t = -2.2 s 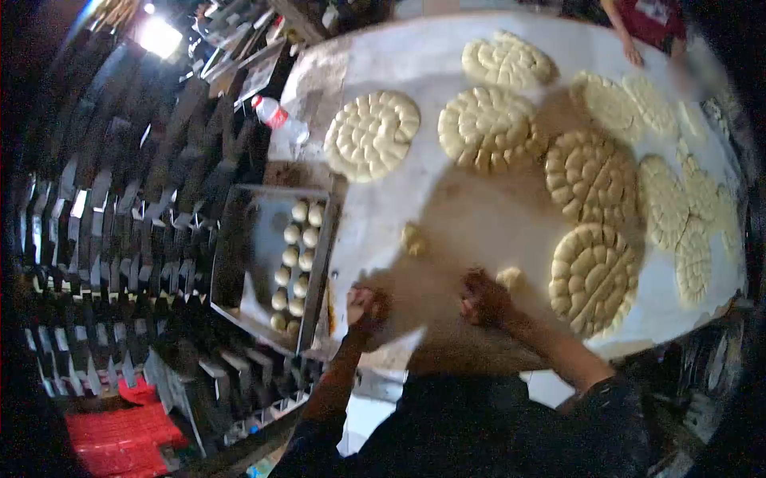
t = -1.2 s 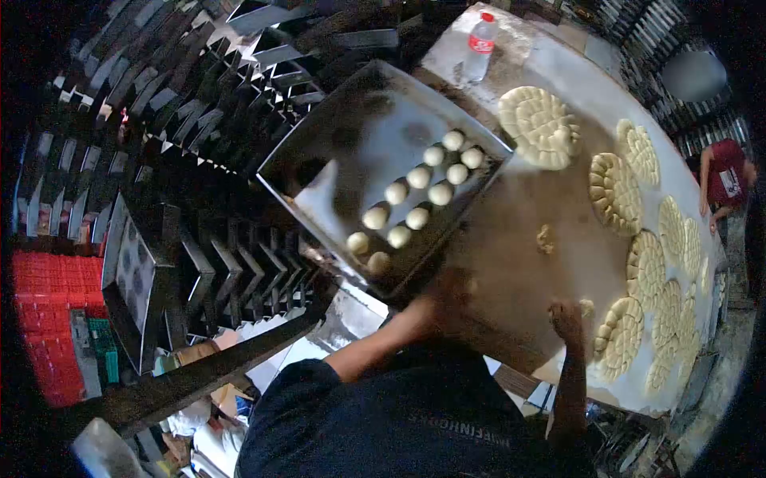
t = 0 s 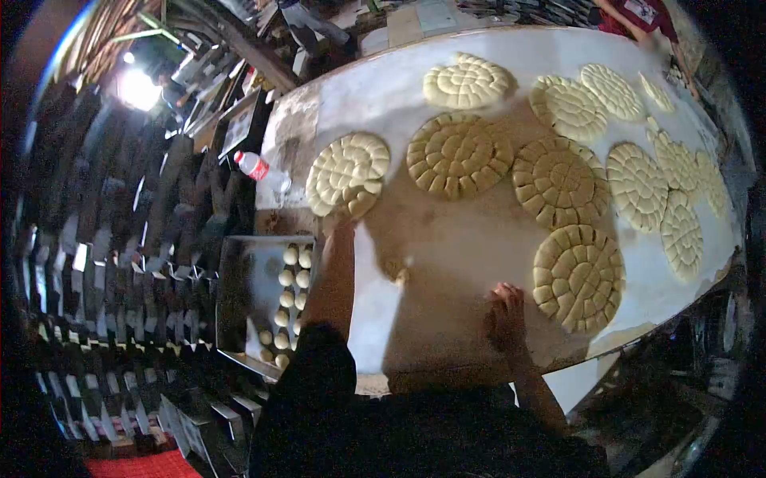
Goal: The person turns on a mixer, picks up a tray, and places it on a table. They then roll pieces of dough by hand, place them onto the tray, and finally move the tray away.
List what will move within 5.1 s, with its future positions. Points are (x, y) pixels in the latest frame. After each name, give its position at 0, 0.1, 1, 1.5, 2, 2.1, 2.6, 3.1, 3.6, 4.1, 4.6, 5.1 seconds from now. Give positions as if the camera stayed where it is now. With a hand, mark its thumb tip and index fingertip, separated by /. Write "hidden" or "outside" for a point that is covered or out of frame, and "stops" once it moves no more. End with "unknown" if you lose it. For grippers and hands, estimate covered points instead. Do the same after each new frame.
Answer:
small dough scrap: (396, 271) (396, 271) (396, 271) (396, 271) (396, 271) (396, 271) (396, 271) (363, 289) (414, 311) (415, 273) (414, 257) (414, 257)
dough ball: (503, 308) (503, 309) (496, 329) (489, 295) (467, 296) (467, 325) (463, 293) hidden hidden hidden hidden hidden
dough ball: (340, 215) (337, 207) (351, 351) (388, 307) (393, 302) (406, 328) (398, 324) hidden hidden hidden hidden hidden
left hand: (350, 194)/(359, 198) (345, 185)/(352, 190) (358, 345)/(359, 343) (412, 309)/(400, 295) (405, 298)/(401, 294) (416, 319)/(413, 311) (406, 317)/(406, 312) (326, 326)/(330, 316) (399, 328)/(404, 321) (439, 300)/(436, 285) (354, 383)/(363, 375) (400, 382)/(399, 367)
right hand: (488, 311)/(492, 293) (491, 307)/(494, 292) (475, 328)/(481, 322) (471, 308)/(470, 297) (454, 302)/(457, 294) (456, 323)/(460, 315) (442, 286)/(451, 279) (348, 299)/(358, 292) (406, 323)/(417, 325) (491, 314)/(506, 303) (371, 386)/(382, 373) (398, 377)/(406, 370)

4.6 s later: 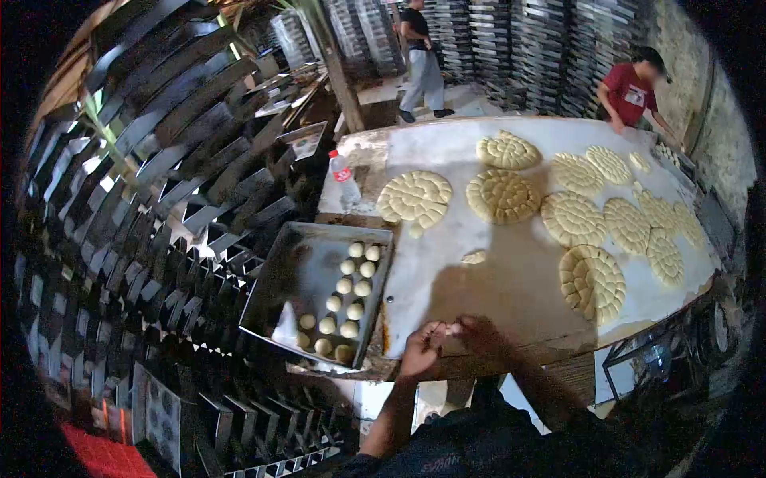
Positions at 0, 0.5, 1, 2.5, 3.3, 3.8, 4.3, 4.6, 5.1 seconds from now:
dough ball: hidden hidden (551, 317) (526, 310) (524, 306) (536, 318) (535, 297) (515, 309) (344, 274)
dough ball: hidden hidden (434, 337) (442, 325) (499, 302) (450, 327) (434, 312) (465, 323) (316, 299)
left hand: (444, 328)/(448, 326) (475, 339)/(475, 325) (447, 331)/(442, 319) (455, 319)/(457, 314) (494, 299)/(491, 285) (466, 325)/(466, 309) (462, 302)/(458, 293) (471, 323)/(469, 311) (322, 307)/(317, 297)
right hand: (453, 339)/(461, 330) (480, 326)/(486, 321) (538, 319)/(541, 310) (516, 301)/(516, 299) (518, 287)/(523, 295) (526, 316)/(526, 306) (519, 293)/(522, 290) (503, 298)/(506, 295) (326, 282)/(327, 267)

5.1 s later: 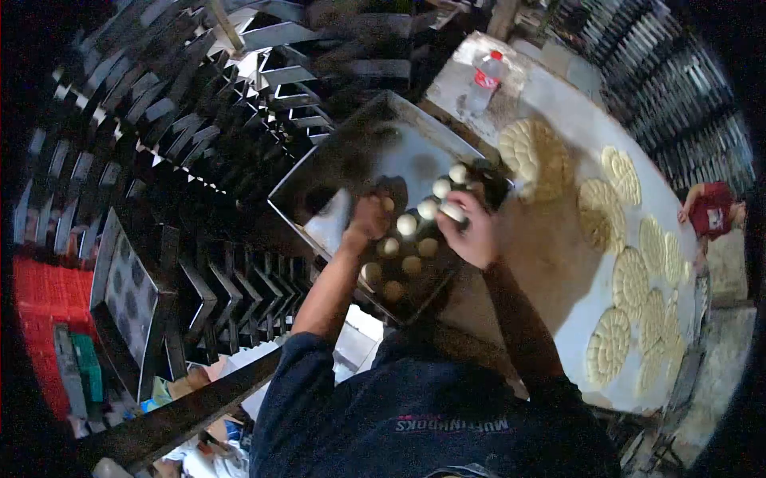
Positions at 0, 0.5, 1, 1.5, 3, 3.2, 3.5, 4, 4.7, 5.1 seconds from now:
dough ball: (454, 212) (410, 193) stops
dough ball: hidden hidden (527, 183) (507, 279) (536, 300) (506, 320) (530, 295) (427, 166) (419, 174) (419, 174)
dough ball: hidden hidden hidden (561, 328) (554, 319) (559, 341) (568, 310) (526, 255) (436, 161) (436, 161)
left hand: (388, 219)/(386, 203) (521, 262)/(518, 240) (534, 187)/(525, 177) (502, 282)/(499, 273) (543, 301)/(543, 296) (517, 316)/(518, 311) (536, 303)/(538, 297) (434, 182)/(430, 160) (556, 247)/(549, 232) (558, 179)/(551, 175)
right hand: (441, 220)/(449, 201) (541, 267)/(545, 266) (580, 341)/(582, 341) (568, 325)/(567, 323) (565, 315)/(565, 312) (564, 329)/(566, 327) (573, 306)/(574, 305) (524, 256)/(529, 242) (566, 287)/(568, 289) (577, 346)/(582, 346)

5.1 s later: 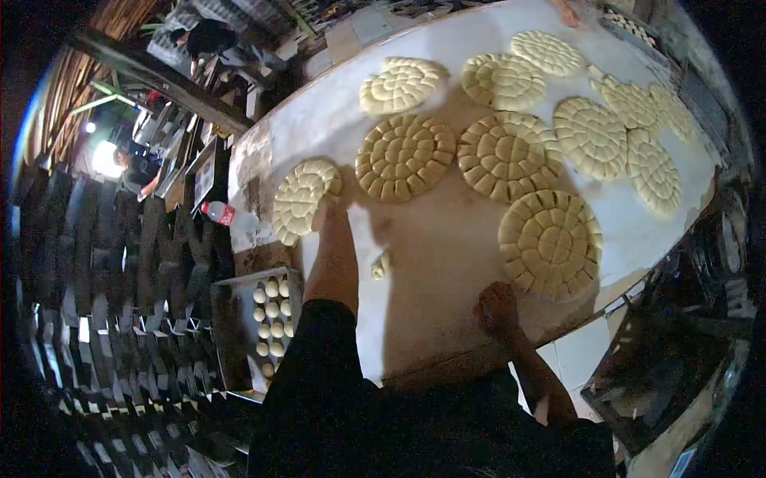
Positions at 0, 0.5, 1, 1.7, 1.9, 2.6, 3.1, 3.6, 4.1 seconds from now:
dough ball: (323, 215) (375, 316) (356, 369) (351, 329) (384, 315) (352, 370) (258, 389) stops
dough ball: hidden (446, 309) (483, 321) (467, 278) (443, 298) (486, 285) (249, 373) (254, 369) (254, 369)
left hand: (331, 193)/(332, 192) (363, 315)/(367, 304) (368, 365)/(360, 356) (368, 320)/(364, 314) (392, 309)/(387, 306) (340, 365)/(337, 351) (253, 388)/(253, 386) (286, 261)/(295, 257) (290, 217)/(288, 219)
right hand: (481, 304)/(484, 301) (427, 315)/(432, 306) (472, 322)/(478, 315) (448, 290)/(448, 280) (431, 300)/(430, 290) (459, 287)/(458, 278) (247, 382)/(239, 374) (357, 320)/(362, 322) (452, 308)/(458, 303)

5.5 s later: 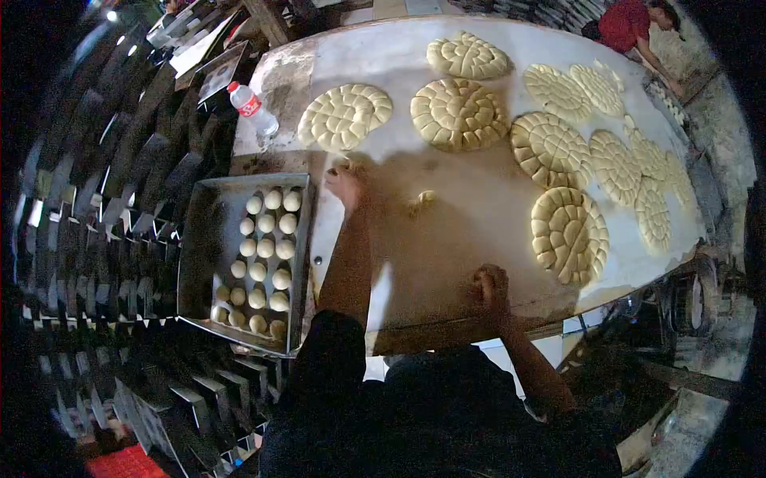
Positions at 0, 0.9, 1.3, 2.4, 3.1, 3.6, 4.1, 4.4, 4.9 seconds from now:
dough ball: (343, 167) (386, 302) (382, 298) (222, 269) hidden hidden (224, 270) stops
dough ball: (483, 284) (494, 286) (490, 266) (231, 245) hidden hidden (231, 245) stops
dough ball: hidden hidden hidden hidden (303, 135) (289, 149) (369, 273) (359, 304) (416, 289)
dough ball: hidden hidden hidden hidden hidden hidden (411, 269) (507, 285) (459, 287)
left hand: (356, 169)/(335, 163) (398, 280)/(392, 269) (396, 285)/(393, 280) (226, 273)/(215, 257) (313, 129)/(302, 131) (297, 149)/(287, 155) (366, 289)/(358, 275) (367, 306)/(365, 299) (434, 286)/(429, 276)
right hand: (474, 284)/(481, 273) (478, 277)/(478, 266) (476, 256)/(478, 247) (219, 257)/(214, 247) (466, 273)/(473, 273) (470, 240)/(476, 240) (394, 285)/(398, 275) (506, 277)/(504, 271) (468, 268)/(470, 255)

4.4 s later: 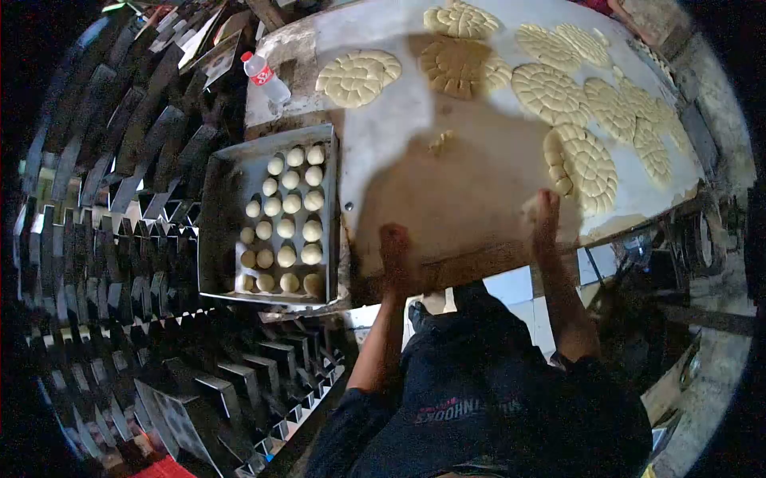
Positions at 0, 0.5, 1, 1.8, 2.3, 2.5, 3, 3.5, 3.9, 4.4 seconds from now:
dough ball: (396, 243) (446, 229) (431, 229) (262, 195) (241, 195) (250, 188) stops
dough ball: (534, 210) (486, 224) (498, 209) (453, 162) (301, 166) (259, 168) stops
dough ball: hidden hidden hidden hidden hidden hidden (325, 77) (303, 89) (426, 190) (508, 201)
left hand: (409, 236)/(405, 230) (465, 220)/(459, 212) (443, 211)/(440, 207) (263, 188)/(250, 178) (245, 181)/(231, 170) (302, 106)/(293, 95) (333, 67)/(318, 76) (310, 79)/(300, 97) (412, 185)/(410, 172) (337, 87)/(325, 78)
right hand: (534, 196)/(530, 194) (495, 198)/(495, 187) (495, 195)/(494, 188) (436, 161)/(437, 159) (277, 166)/(275, 155) (393, 139)/(400, 136) (485, 158)/(485, 159) (474, 163)/(478, 161) (446, 174)/(433, 171) (497, 190)/(504, 181)

